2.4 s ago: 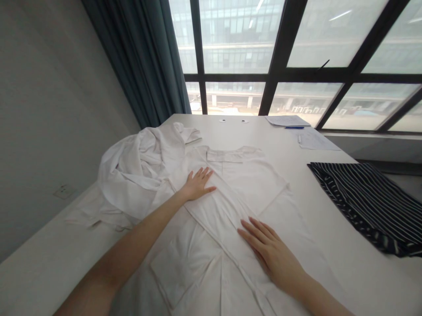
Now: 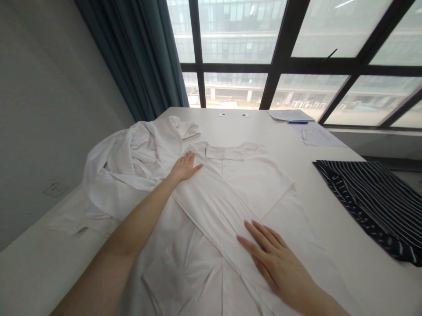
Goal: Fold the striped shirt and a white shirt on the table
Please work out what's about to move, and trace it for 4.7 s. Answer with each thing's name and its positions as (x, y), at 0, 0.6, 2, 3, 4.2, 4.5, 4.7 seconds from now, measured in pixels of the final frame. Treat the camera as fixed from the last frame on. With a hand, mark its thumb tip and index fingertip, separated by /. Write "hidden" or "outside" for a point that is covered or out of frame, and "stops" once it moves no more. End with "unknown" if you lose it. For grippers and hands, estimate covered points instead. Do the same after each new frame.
white collared shirt: (226, 228) (226, 227) (226, 226) (226, 232) (226, 241) stops
left hand: (201, 164)/(193, 154) (201, 165)/(201, 156) (207, 156)/(196, 149) (230, 209)/(231, 189) (220, 237)/(225, 210) (195, 213)/(197, 192) (183, 204)/(184, 188)
right hand: (259, 256)/(237, 239) (255, 255)/(237, 238) (257, 255)/(238, 238) (255, 256)/(239, 235) (274, 268)/(261, 241) (278, 274)/(265, 246) (285, 272)/(271, 248)

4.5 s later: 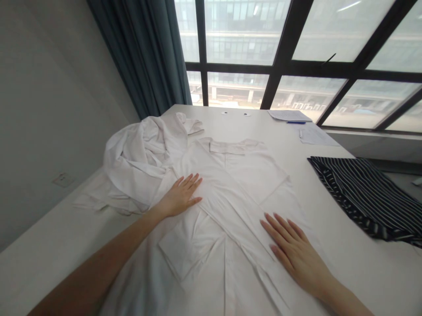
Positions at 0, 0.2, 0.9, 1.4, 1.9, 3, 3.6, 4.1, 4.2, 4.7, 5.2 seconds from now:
white collared shirt: (228, 219) (227, 219) (227, 217) (226, 214) (228, 223) (227, 224) (228, 207) (228, 206) (229, 206) (228, 206) (230, 209)
left hand: (201, 197)/(202, 180) (190, 190)/(191, 177) (182, 157)/(181, 154) (191, 149)/(189, 149) (167, 186)/(167, 184) (167, 153)/(170, 154) (175, 184)/(179, 176) (172, 200)/(179, 194) (171, 200)/(179, 194) (168, 199)/(174, 193) (160, 229)/(169, 225)
right hand: (272, 246)/(262, 223) (278, 243)/(266, 225) (282, 179)/(278, 172) (268, 154)/(268, 153) (303, 195)/(301, 197) (293, 170)/(294, 167) (284, 195)/(284, 189) (286, 202)/(283, 194) (285, 203)/(283, 196) (289, 201)/(287, 196) (306, 210)/(305, 209)

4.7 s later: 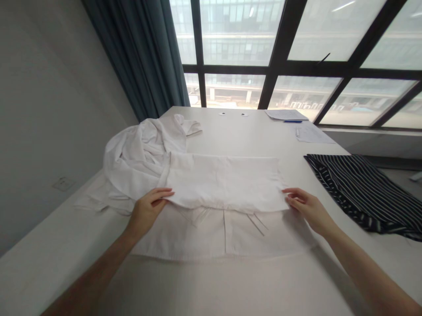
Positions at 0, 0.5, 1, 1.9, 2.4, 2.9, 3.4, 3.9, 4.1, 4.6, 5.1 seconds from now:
left hand: (167, 198)/(173, 193) (160, 227)/(169, 223) (201, 226)/(204, 219) (167, 215)/(166, 206) (166, 218)/(167, 206) (172, 220)/(176, 213) (203, 237)/(207, 238) (201, 238)/(200, 246) (199, 241)/(200, 245) (186, 248)/(196, 252) (202, 245)/(197, 251)
right hand: (285, 197)/(284, 193) (301, 206)/(300, 205) (259, 223)/(252, 217) (292, 207)/(294, 200) (293, 210)/(293, 199) (284, 219)/(279, 209) (256, 240)/(251, 239) (268, 244)/(259, 245) (266, 246)/(261, 245) (265, 245)/(260, 251) (268, 233)/(260, 230)

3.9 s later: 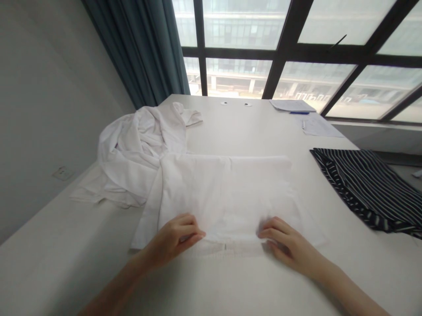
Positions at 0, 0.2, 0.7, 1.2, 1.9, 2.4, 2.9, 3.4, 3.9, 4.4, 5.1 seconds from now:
white collared shirt: (229, 202) (229, 202) (229, 202) (229, 203) (231, 211) (236, 220) (235, 217) (235, 216) (238, 217) stops
left hand: (201, 234)/(200, 242) (199, 237)/(200, 241) (186, 243)/(196, 248) (202, 241)/(197, 246) (205, 269)/(217, 230) (220, 183)/(226, 175) (197, 166)/(196, 157) (174, 158)/(176, 154) (181, 162)/(177, 149) (180, 159)/(180, 153) (180, 160)/(177, 149)
right hand: (271, 242)/(261, 242) (269, 243)/(263, 243) (268, 243)/(262, 248) (271, 230)/(263, 226) (285, 274)/(266, 227) (262, 187)/(252, 186) (285, 168)/(281, 162) (293, 168)/(293, 164) (303, 171)/(299, 163) (303, 171)/(301, 166) (304, 172)/(302, 168)

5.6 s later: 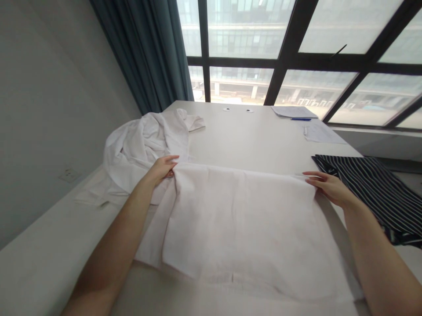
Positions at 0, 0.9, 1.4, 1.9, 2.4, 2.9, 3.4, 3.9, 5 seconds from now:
left hand: (180, 166)/(181, 158) (179, 165)/(182, 161) (176, 159)/(179, 158) (182, 165)/(183, 160) (181, 164)/(183, 158) (179, 167)/(183, 161) (225, 185)/(233, 176) (225, 197)/(228, 180) (233, 185)/(232, 171)
right hand: (305, 180)/(303, 175) (305, 180)/(304, 176) (305, 179)/(303, 177) (305, 182)/(302, 175) (306, 182)/(302, 175) (307, 183)/(303, 174) (260, 184)/(252, 176) (262, 191)/(259, 177) (251, 186)/(247, 175)

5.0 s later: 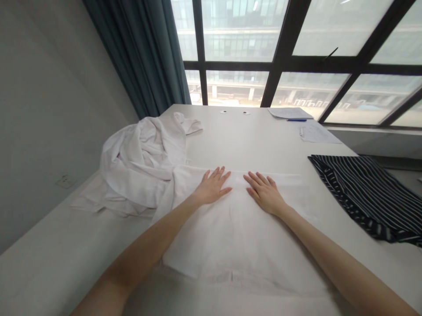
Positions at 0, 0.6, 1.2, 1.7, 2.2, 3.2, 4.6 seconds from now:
right hand: (249, 188)/(244, 177) (277, 180)/(276, 171) (246, 192)/(241, 180) (283, 186)/(281, 175) (285, 186)/(283, 175) (247, 183)/(243, 172) (244, 179)/(240, 170)

